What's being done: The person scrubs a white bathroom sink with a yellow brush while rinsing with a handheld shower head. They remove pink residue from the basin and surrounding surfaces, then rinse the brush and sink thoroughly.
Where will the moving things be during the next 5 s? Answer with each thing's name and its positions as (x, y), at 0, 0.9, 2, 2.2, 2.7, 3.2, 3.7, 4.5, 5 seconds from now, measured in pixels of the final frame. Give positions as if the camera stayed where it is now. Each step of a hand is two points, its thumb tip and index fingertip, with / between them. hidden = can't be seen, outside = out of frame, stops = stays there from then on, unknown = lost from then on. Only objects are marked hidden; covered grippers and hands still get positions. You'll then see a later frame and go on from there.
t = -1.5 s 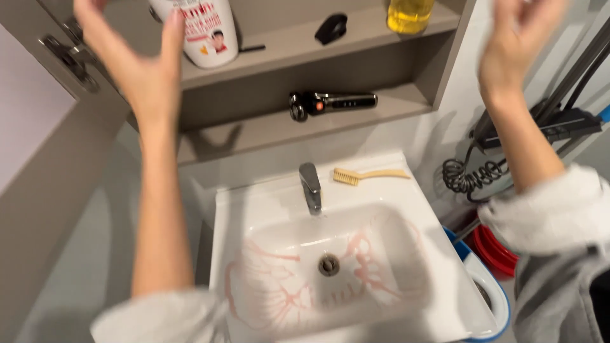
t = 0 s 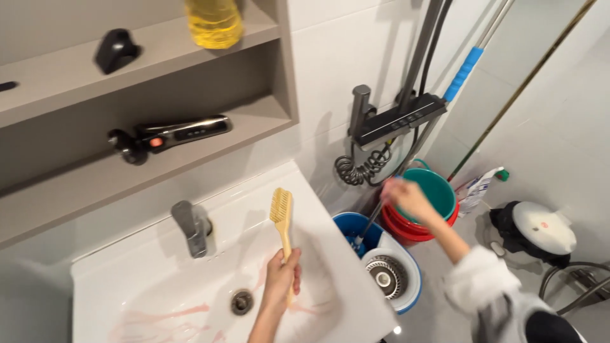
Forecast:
yellow scrub brush: (283, 227) (313, 205) (264, 266) (274, 235) (306, 199) (299, 212) (281, 268) (273, 335) (271, 330)
black handheld sprayer with coiled hose: (359, 111) (359, 111) (359, 111) (359, 111) (359, 111) (359, 111) (349, 99) (353, 248) (366, 295)
left hand: (298, 251)/(298, 258) (327, 228)/(331, 233) (290, 260)/(289, 262) (293, 259)/(292, 260) (315, 233)/(317, 236) (316, 241)/(316, 240) (298, 298)/(296, 301) outside outside
right hand: (385, 190)/(381, 192) (396, 129)/(399, 138) (433, 97)/(418, 115) (433, 93)/(418, 101) (428, 94)/(425, 105) (438, 107)/(444, 101) (341, 98)/(340, 103) (350, 253)/(365, 257) (369, 300)/(374, 295)

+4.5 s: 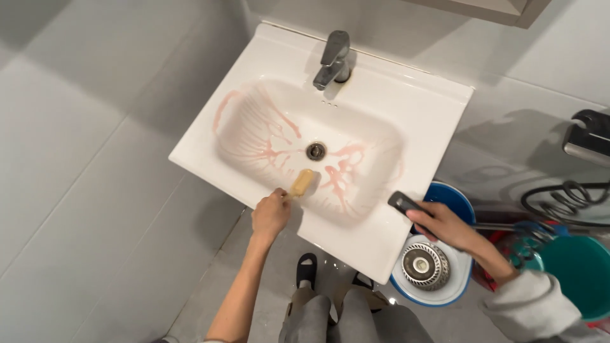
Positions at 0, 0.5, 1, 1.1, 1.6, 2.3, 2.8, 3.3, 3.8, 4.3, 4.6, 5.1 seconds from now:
yellow scrub brush: (299, 187) (305, 185) (356, 178) (310, 159) (344, 163) (382, 158) (381, 176) (380, 200) (407, 160) (421, 127) (386, 105) (371, 99)
black handheld sprayer with coiled hose: (412, 210) (376, 245) (444, 237) (447, 237) (440, 231) (450, 208) (452, 215) (460, 210) (475, 212) (476, 205) (477, 198) (456, 171)
left hand: (287, 202)/(283, 195) (291, 198)/(291, 195) (338, 191)/(340, 178) (311, 172)/(310, 167) (331, 175)/(332, 178) (367, 179)/(368, 176) (364, 199)/(367, 187) (360, 219)/(368, 203) (385, 180)/(389, 167) (394, 142)/(393, 134) (367, 131)/(366, 123) (364, 123)/(358, 121)
right hand: (407, 212)/(415, 228) (374, 250)/(383, 253) (440, 236)/(447, 258) (446, 241)/(452, 262) (435, 235)/(445, 260) (449, 200)/(439, 229) (451, 205)/(442, 235) (459, 201)/(452, 233) (479, 205)/(469, 233) (478, 196)/(466, 225) (476, 196)/(462, 224) (446, 168)/(449, 196)

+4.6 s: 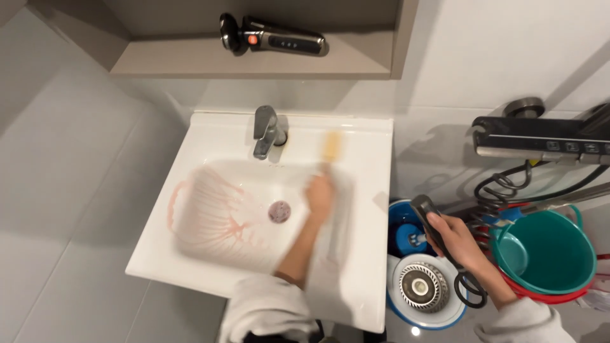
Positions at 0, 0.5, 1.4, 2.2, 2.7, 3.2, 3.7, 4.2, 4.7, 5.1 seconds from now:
yellow scrub brush: (330, 154) (314, 154) (295, 146) (285, 159) (287, 156) (316, 157) (288, 158) (303, 164) (276, 167) (242, 158)
black handheld sprayer with coiled hose: (431, 218) (403, 200) (414, 181) (388, 190) (368, 197) (375, 187) (395, 163) (379, 163) (344, 192) (343, 207)
left hand: (320, 181)/(317, 174) (314, 176)/(309, 175) (299, 172)/(294, 163) (277, 189)/(276, 171) (282, 185)/(282, 171) (302, 184)/(302, 167) (290, 187)/(292, 190) (295, 192)/(291, 179) (277, 185)/(271, 178) (240, 175)/(243, 177)
right hand: (428, 216)/(428, 245) (394, 200)/(406, 224) (412, 177)/(414, 203) (387, 194)/(394, 214) (369, 204)/(381, 216) (376, 187)/(382, 208) (398, 142)/(388, 169) (377, 147)/(378, 185) (342, 201)/(359, 213) (344, 215)/(354, 220)

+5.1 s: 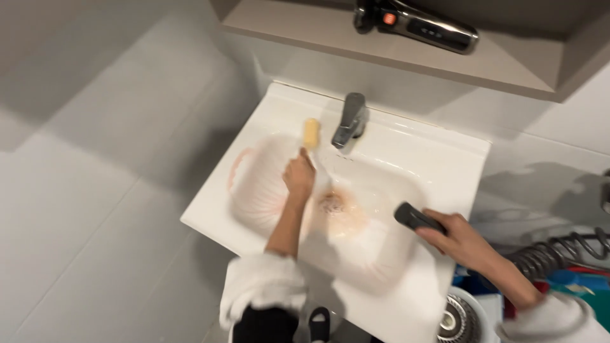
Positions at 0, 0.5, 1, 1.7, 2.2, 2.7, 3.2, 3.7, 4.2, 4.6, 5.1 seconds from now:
yellow scrub brush: (310, 138) (269, 114) (292, 110) (224, 164) (241, 212) (203, 203) (222, 227) (234, 241) (284, 273) (307, 287) (304, 280)
black handheld sprayer with coiled hose: (418, 220) (409, 225) (376, 220) (371, 249) (334, 242) (352, 260) (398, 308) (426, 332) outside outside outside
left hand: (304, 156)/(304, 157) (268, 126)/(269, 133) (278, 130)/(279, 126) (208, 185)/(216, 172) (209, 228)/(211, 222) (195, 237)/(195, 218) (214, 258)/(211, 245) (234, 269)/(233, 264) (274, 309)/(272, 288) (288, 322)/(287, 299) (282, 320)/(283, 298)
right hand: (418, 229)/(426, 237) (401, 232)/(406, 238) (370, 233)/(375, 241) (367, 257)/(374, 264) (327, 249)/(335, 257) (346, 270)/(358, 272) (395, 322)/(416, 334) outside outside outside outside

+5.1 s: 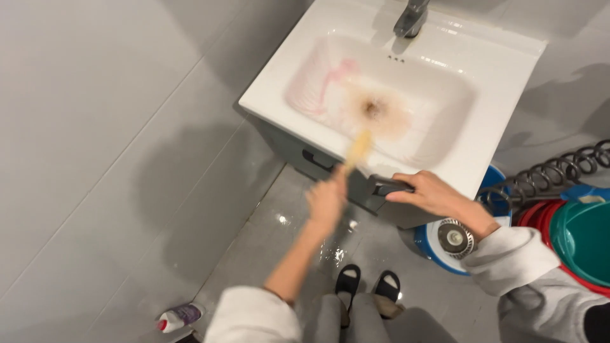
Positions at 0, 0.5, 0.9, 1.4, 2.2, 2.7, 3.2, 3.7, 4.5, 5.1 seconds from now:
yellow scrub brush: (356, 153) (319, 139) (396, 174) (393, 169) (429, 185) (447, 193) (464, 162) (486, 135) (495, 100) (412, 54)
black handheld sprayer with coiled hose: (392, 187) (401, 172) (464, 172) (518, 197) (551, 209) (499, 216) (511, 192) (543, 179) (551, 138) (481, 115)
left hand: (334, 185)/(335, 170) (313, 171)/(309, 158) (371, 195)/(375, 182) (379, 202)/(381, 192) (415, 211)/(414, 195) (432, 219)/(430, 202) (447, 189)/(445, 176) (467, 161)/(464, 150) (473, 118)/(473, 108) (401, 82)/(401, 70)
right hand: (383, 201)/(395, 196) (395, 181)/(412, 189) (459, 174)/(470, 195) (513, 195)/(521, 219) (544, 207)/(547, 229) (492, 226)/(496, 220) (509, 199)/(516, 205) (533, 181)/(541, 197) (547, 142)/(547, 166) (476, 121)/(480, 130)

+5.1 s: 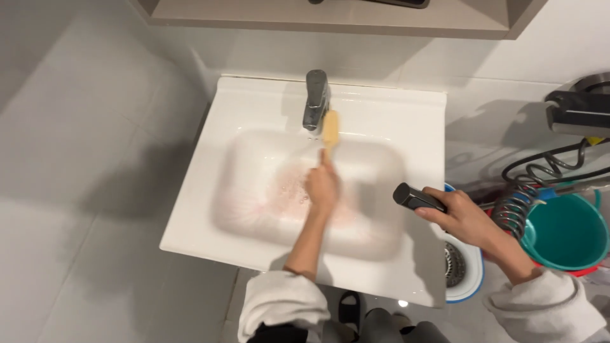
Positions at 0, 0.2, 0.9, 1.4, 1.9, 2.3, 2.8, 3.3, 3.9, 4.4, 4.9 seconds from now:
yellow scrub brush: (330, 135) (330, 128) (299, 130) (285, 137) (354, 144) (341, 138) (362, 145) (293, 172) (303, 193) (283, 189) (308, 190)
black handheld sprayer with coiled hose: (419, 200) (401, 199) (383, 184) (409, 182) (400, 176) (410, 178) (419, 176) (446, 192) (442, 191) (452, 188) (442, 191)
left hand: (329, 166)/(324, 151) (321, 156)/(323, 143) (299, 155)/(293, 145) (290, 161)/(283, 155) (344, 169)/(339, 158) (342, 166)/(335, 156) (356, 176)/(349, 164) (292, 192)/(290, 191) (296, 209)/(296, 210) (282, 207)/(282, 206) (304, 211)/(303, 203)
right hand: (417, 212)/(424, 214) (401, 206)/(408, 204) (381, 192)/(389, 190) (407, 190)/(419, 199) (398, 184)/(414, 190) (409, 187)/(424, 193) (417, 183)/(433, 196) (444, 199)/(460, 217) (442, 200)/(455, 212) (450, 198)/(460, 212) (442, 201)/(453, 213)

